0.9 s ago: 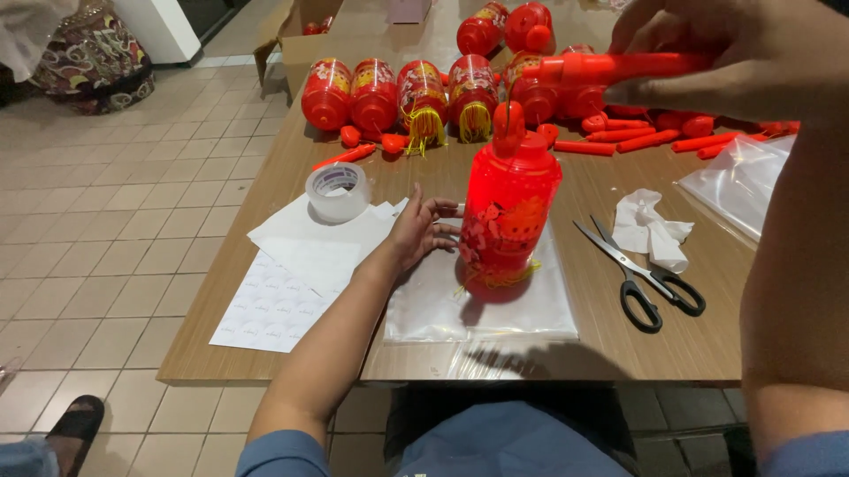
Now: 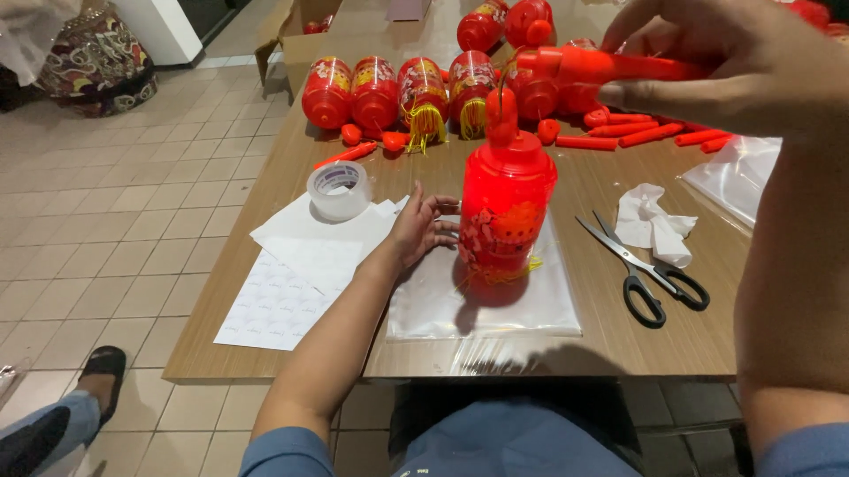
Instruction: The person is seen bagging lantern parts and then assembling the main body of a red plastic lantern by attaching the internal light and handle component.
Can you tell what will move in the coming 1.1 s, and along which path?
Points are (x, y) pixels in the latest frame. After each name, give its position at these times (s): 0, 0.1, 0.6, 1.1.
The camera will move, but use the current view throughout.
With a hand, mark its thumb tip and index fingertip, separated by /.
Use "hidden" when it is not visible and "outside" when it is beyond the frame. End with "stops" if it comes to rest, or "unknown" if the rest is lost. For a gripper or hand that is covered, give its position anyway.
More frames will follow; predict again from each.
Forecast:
left hand: (417, 180)/(458, 204) (417, 180)/(458, 204) (423, 184)/(478, 197) (438, 190)/(472, 197)
right hand: (619, 104)/(608, 61) (615, 100)/(607, 57) (538, 131)/(519, 108) (513, 158)/(513, 142)

